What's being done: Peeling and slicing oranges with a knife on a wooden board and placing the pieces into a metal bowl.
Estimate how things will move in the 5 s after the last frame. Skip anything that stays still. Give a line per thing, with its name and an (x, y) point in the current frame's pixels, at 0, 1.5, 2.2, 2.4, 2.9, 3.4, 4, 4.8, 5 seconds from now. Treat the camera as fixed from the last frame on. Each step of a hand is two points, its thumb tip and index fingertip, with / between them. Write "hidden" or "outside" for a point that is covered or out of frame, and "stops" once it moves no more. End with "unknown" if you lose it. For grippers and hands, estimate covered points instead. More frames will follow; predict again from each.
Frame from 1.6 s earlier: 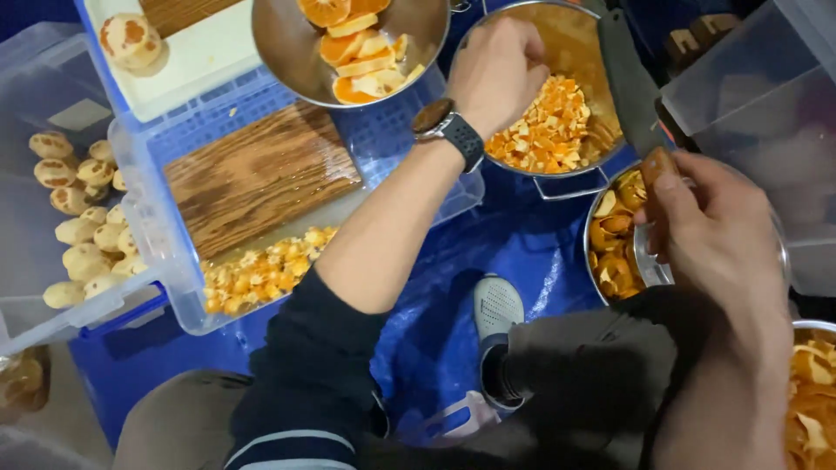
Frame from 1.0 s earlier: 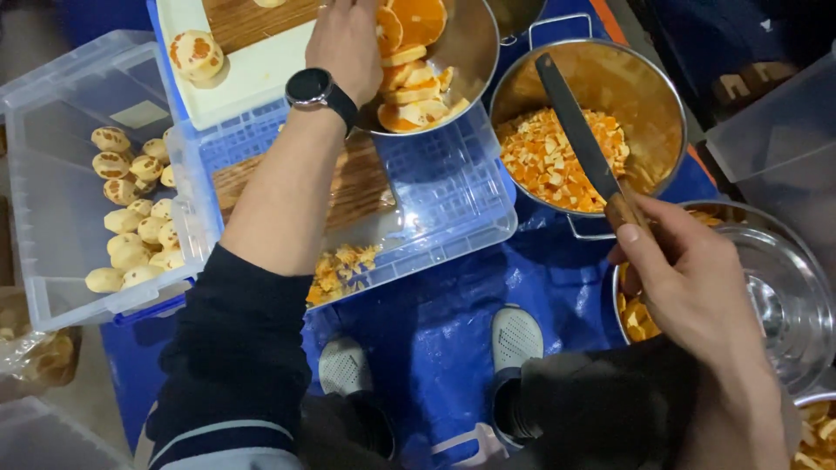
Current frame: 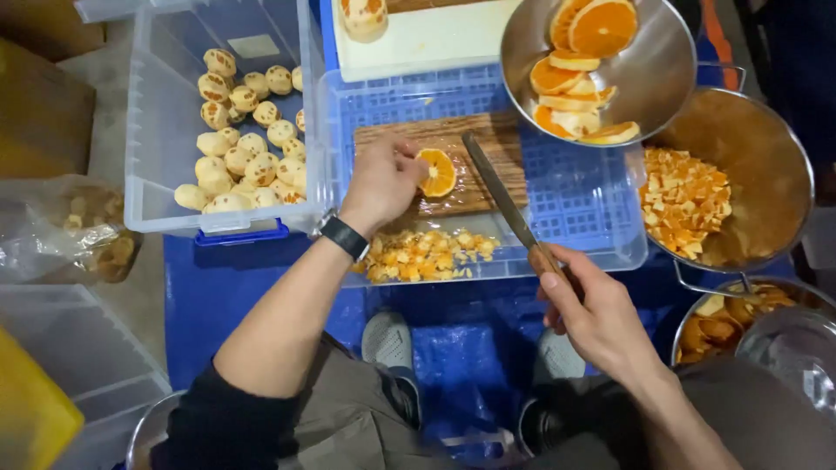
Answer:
knife with wooden handle: (516, 219) (489, 242) (470, 238) (490, 258) (522, 254) (484, 215) (461, 212) (474, 230) (481, 211)
small orange slice: (435, 172) (430, 177) (433, 173) (433, 173) (437, 185) (443, 170) (453, 167) (453, 165) (442, 170)
left hand: (425, 171)/(419, 158) (439, 201)/(414, 188) (437, 196)/(418, 196) (435, 193)/(414, 193) (425, 195)/(444, 162) (444, 192)/(427, 160) (449, 187)/(441, 180) (449, 182)/(441, 180) (444, 190)/(435, 167)
right hand: (549, 276)/(542, 248) (519, 301)/(518, 270) (495, 290)/(497, 270) (526, 321)/(525, 295) (550, 316)/(546, 288) (495, 274)/(506, 249) (469, 267)/(482, 245) (486, 290)/(491, 268) (490, 280)/(501, 258)

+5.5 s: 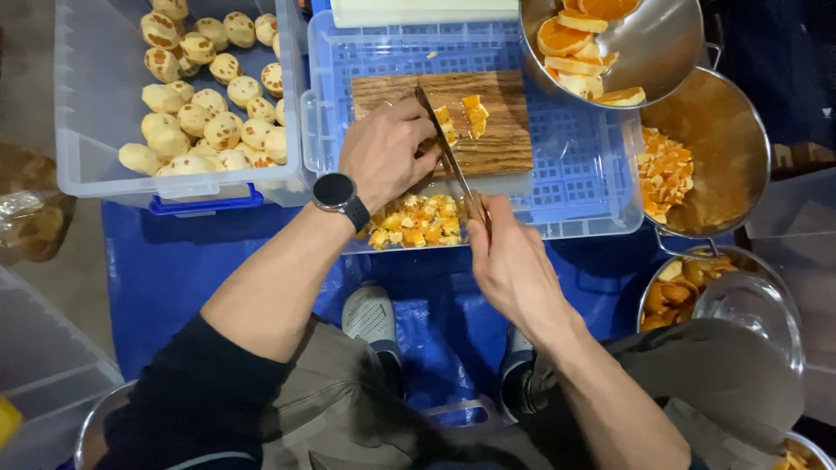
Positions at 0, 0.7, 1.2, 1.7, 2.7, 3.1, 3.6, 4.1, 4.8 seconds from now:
knife with wooden handle: (453, 167) (476, 198) (488, 214) (487, 218) (500, 226) (505, 248) (534, 219) (579, 217) (580, 216)
round orange slice: (562, 37) (562, 37) (562, 37) (562, 37) (562, 37) (562, 37) (562, 37) (562, 37) (519, 50)
left hand: (437, 153)/(429, 143) (441, 146)/(427, 142) (435, 138)/(431, 135) (428, 128)/(423, 131) (458, 146)/(439, 104) (457, 148)/(436, 107) (456, 156)/(439, 114) (539, 73)/(538, 63) outside/(602, 6)
right hand: (471, 229)/(473, 212) (497, 260)/(496, 236) (513, 281)/(511, 254) (516, 285)/(512, 267) (534, 284)/(530, 260) (532, 289)/(524, 257) (584, 273)/(575, 241) (612, 265)/(604, 232) (614, 263)/(601, 227)

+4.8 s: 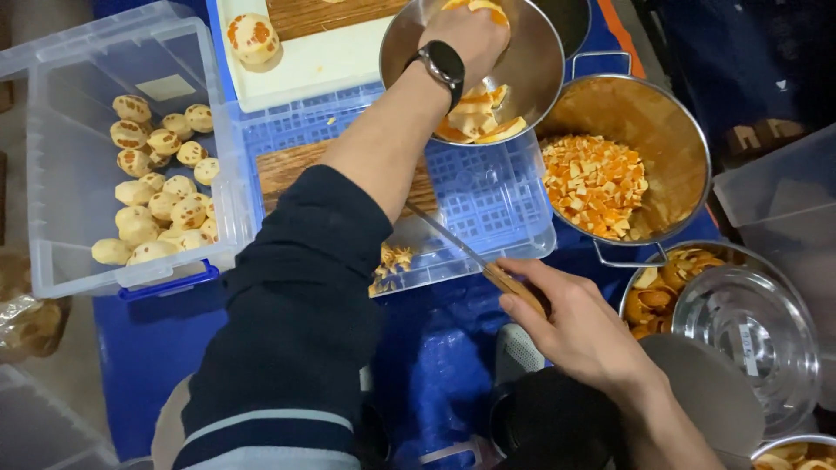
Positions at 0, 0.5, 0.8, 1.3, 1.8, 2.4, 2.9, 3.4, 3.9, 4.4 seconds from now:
knife with wooden handle: (470, 255) (448, 229) (401, 236) (370, 238) (353, 232) (339, 233) (416, 280) (409, 237) (386, 237) (353, 224)
round orange slice: (395, 106) (342, 130) (321, 193) (329, 201) (330, 199) (331, 196) (324, 202) (350, 199) (341, 200) (348, 195)
left hand: (480, 40)/(486, 45) (315, 130)/(323, 126) (305, 202)/(295, 189) (331, 218)/(321, 198) (333, 220)/(321, 205) (333, 220)/(316, 211) (325, 229)/(321, 186) (353, 228)/(333, 184) (349, 220)/(330, 196) (352, 214)/(341, 199)
right hand: (504, 298)/(498, 260) (477, 283)/(474, 256) (432, 292)/(434, 265) (406, 291)/(410, 265) (382, 288)/(389, 261) (374, 285)/(377, 269) (462, 334)/(453, 315) (443, 293)/(444, 268) (416, 299)/(426, 268) (378, 278)/(389, 257)

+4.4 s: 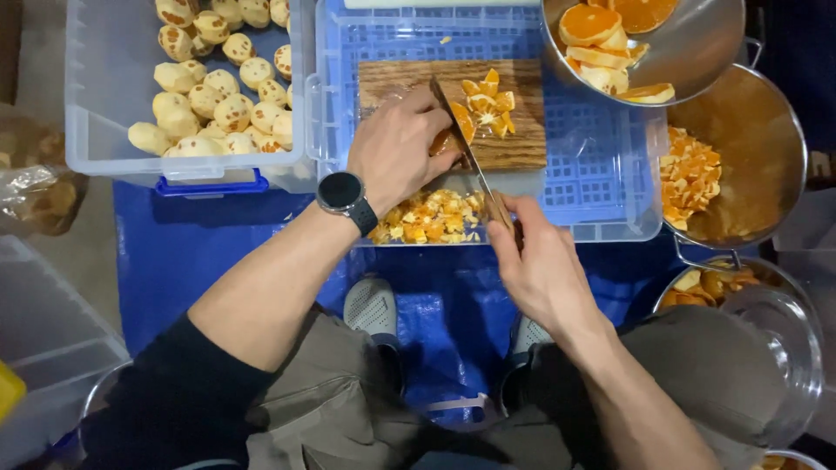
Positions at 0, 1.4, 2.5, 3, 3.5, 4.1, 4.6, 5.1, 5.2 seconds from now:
knife with wooden handle: (472, 159) (482, 190) (527, 228) (522, 210) outside (759, 231) (809, 165) (570, 191) (560, 196)
handful of chopped orange pieces: (489, 104) (489, 104) (501, 92) (491, 94) (627, 136) (786, 185) hidden hidden hidden
left hand: (455, 150)/(446, 131) (446, 149)/(431, 115) (513, 81)/(507, 76) (492, 70)/(501, 56) outside/(815, 48) (774, 109)/(776, 106) (699, 54)/(705, 48) (487, 156)/(493, 129) (487, 149)/(495, 128)
right hand: (494, 223)/(496, 204) (508, 253)/(508, 235) (534, 221)/(514, 211) (527, 220)/(499, 208) (834, 238)/(803, 201) (755, 270)/(743, 251) (790, 223)/(781, 202) (604, 249)/(592, 244) (591, 259)/(580, 251)

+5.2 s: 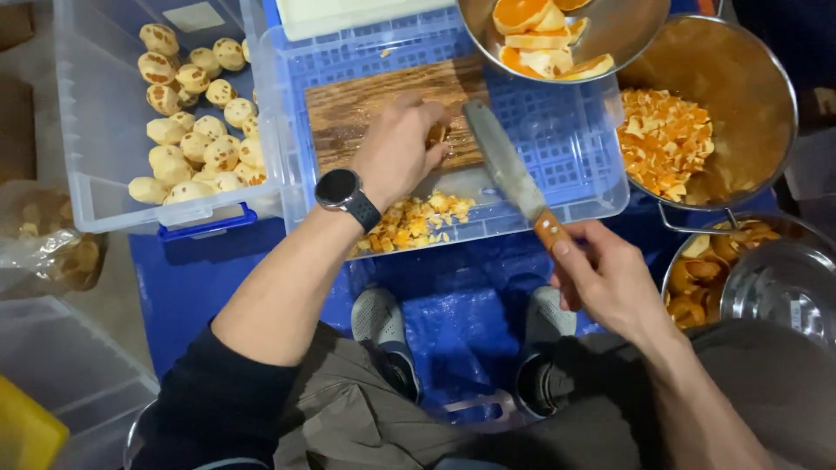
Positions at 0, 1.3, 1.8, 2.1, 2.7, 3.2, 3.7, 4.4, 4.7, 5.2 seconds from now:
knife with wooden handle: (520, 185) (747, 189) (758, 155) (747, 123) (467, 172) (442, 157) (480, 197) (446, 192) (514, 223) (473, 171)
large orange slice: hidden hidden outside outside (411, 137) (418, 126) (415, 128) (417, 127) (417, 129) (419, 133)
left hand: (445, 150)/(448, 128) outside outside outside (409, 145)/(408, 122) (418, 152)/(414, 135) (418, 156)/(399, 131) (412, 156)/(393, 142) (384, 161)/(431, 110) (432, 171)/(414, 93)
right hand: (559, 243)/(550, 236) (778, 254)/(775, 251) (778, 224)/(769, 222) (751, 213)/(750, 202) (510, 230)/(500, 202) (470, 208)/(469, 187) (523, 262)/(514, 237) (482, 241)/(475, 219) (560, 289)/(548, 260) (504, 232)/(502, 209)

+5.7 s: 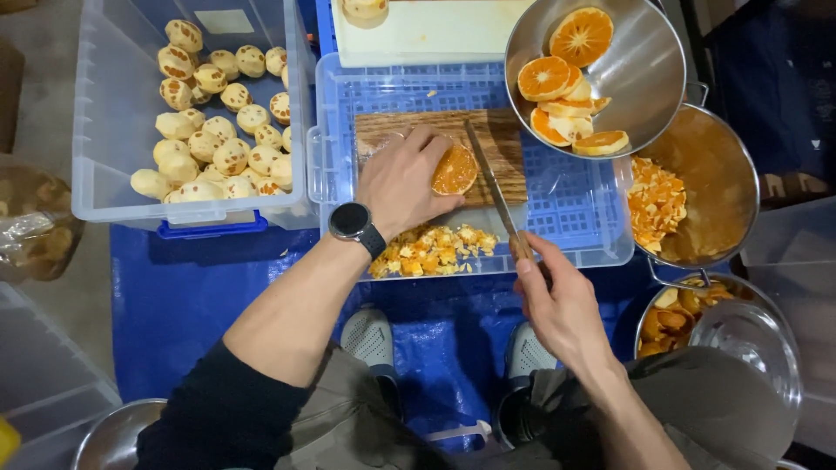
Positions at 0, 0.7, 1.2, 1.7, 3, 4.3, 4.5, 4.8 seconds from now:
knife with wooden handle: (499, 202) (483, 228) (468, 227) (471, 236) (505, 259) (783, 245) (778, 244) (767, 241)
large orange slice: (452, 170) (454, 168) (453, 165) (454, 167) (487, 152) hidden hidden hidden
left hand: (463, 203)/(449, 150) (454, 192)/(446, 163) (436, 193)/(429, 168) (445, 193)/(425, 171) (489, 146)/(491, 131) (703, 95)/(733, 94) (576, 74)/(594, 52) (549, 94)/(542, 58)
right hand: (521, 263)/(520, 241) (503, 293)/(502, 268) (491, 294)/(489, 268) (500, 300)/(494, 277) (517, 273)/(500, 254) (790, 286)/(773, 268) (784, 287)/(771, 268) (773, 279)/(762, 263)

